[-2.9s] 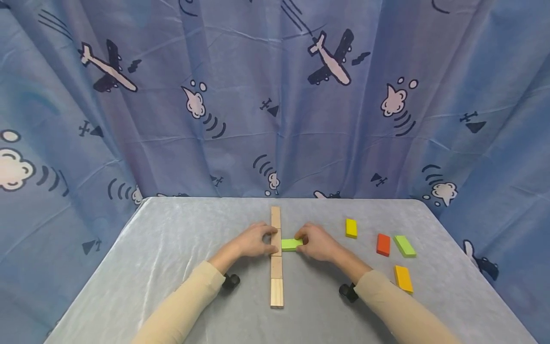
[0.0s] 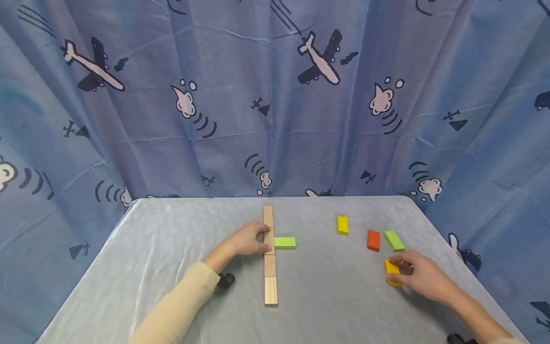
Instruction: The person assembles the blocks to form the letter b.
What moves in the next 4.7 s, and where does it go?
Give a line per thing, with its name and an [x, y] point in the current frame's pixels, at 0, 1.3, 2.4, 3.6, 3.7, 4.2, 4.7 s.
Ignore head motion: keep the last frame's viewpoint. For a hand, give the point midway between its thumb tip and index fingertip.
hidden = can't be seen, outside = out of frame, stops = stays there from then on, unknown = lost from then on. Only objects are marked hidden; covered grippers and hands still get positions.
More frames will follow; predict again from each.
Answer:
orange block: [393, 273] [358, 260] [315, 244] [306, 247] stops
right hand: [395, 268] [363, 260] [320, 245] [314, 248] [314, 248] [315, 249] [325, 251]

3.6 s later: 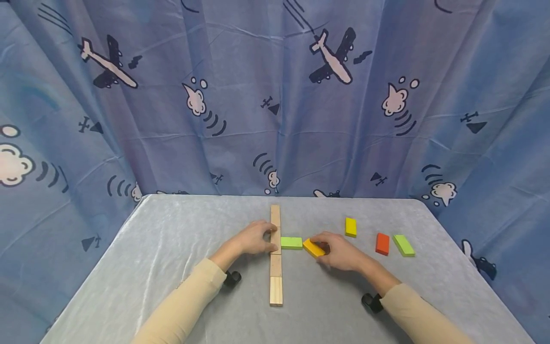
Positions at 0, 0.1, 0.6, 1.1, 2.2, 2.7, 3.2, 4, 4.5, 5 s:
red block: [382, 244] [382, 244] [382, 244] [382, 244] [382, 244] [381, 243] [378, 243] [360, 251] [345, 257] [334, 265]
right hand: [321, 250] [322, 250] [322, 250] [333, 253] [386, 238] [388, 240] [385, 241] [366, 250] [349, 257] [338, 265]

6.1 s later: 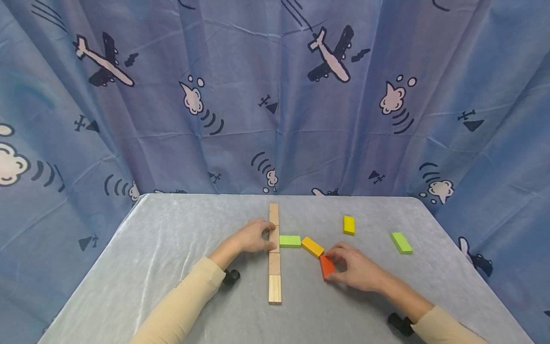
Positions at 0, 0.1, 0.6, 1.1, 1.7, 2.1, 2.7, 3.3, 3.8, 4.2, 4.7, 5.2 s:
light green block: [402, 243] [402, 243] [402, 243] [402, 243] [402, 243] [400, 242] [397, 239] [388, 246] [374, 248] [363, 254] [353, 264] [340, 274]
right hand: [333, 266] [337, 265] [361, 254] [382, 239] [399, 234] [403, 240] [404, 239] [394, 245] [380, 248] [370, 254] [359, 264] [346, 274]

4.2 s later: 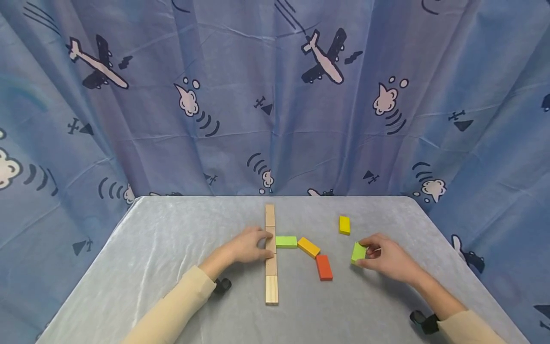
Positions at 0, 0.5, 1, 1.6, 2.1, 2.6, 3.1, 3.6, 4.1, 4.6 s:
light green block: [358, 253] [348, 263] [336, 273] [326, 290] [325, 295] stops
left hand: [283, 244] [283, 246] [282, 245] [283, 245] [283, 246] [283, 246] [283, 245] [283, 249] [282, 255] [282, 259]
right hand: [365, 253] [355, 262] [342, 273] [332, 291] [332, 299] [331, 297] [330, 292] [339, 271] [344, 247] [352, 229]

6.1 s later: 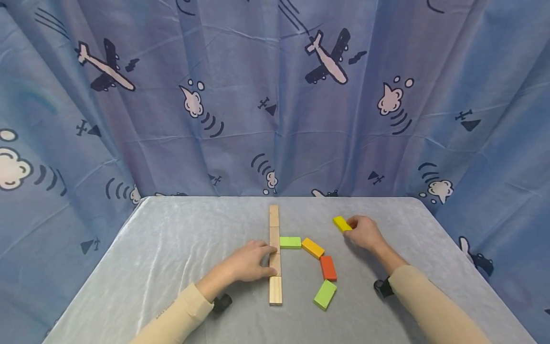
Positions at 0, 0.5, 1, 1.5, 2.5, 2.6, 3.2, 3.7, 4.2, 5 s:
yellow block: [342, 226] [335, 231] [328, 239] [316, 248] [298, 281] [297, 284] [295, 295] stops
right hand: [356, 228] [350, 234] [343, 241] [335, 250] [314, 280] [313, 283] [309, 294] [309, 296] [311, 294] [331, 296]

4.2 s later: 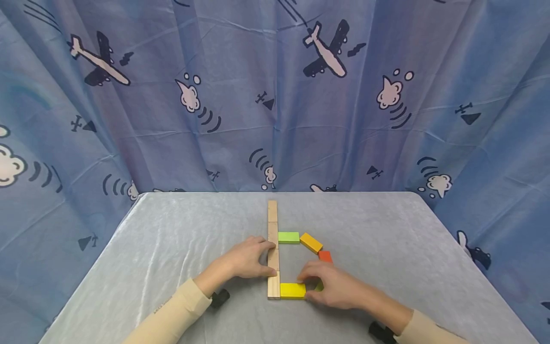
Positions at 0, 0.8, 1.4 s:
right hand: [310, 289] [330, 291] [326, 291]

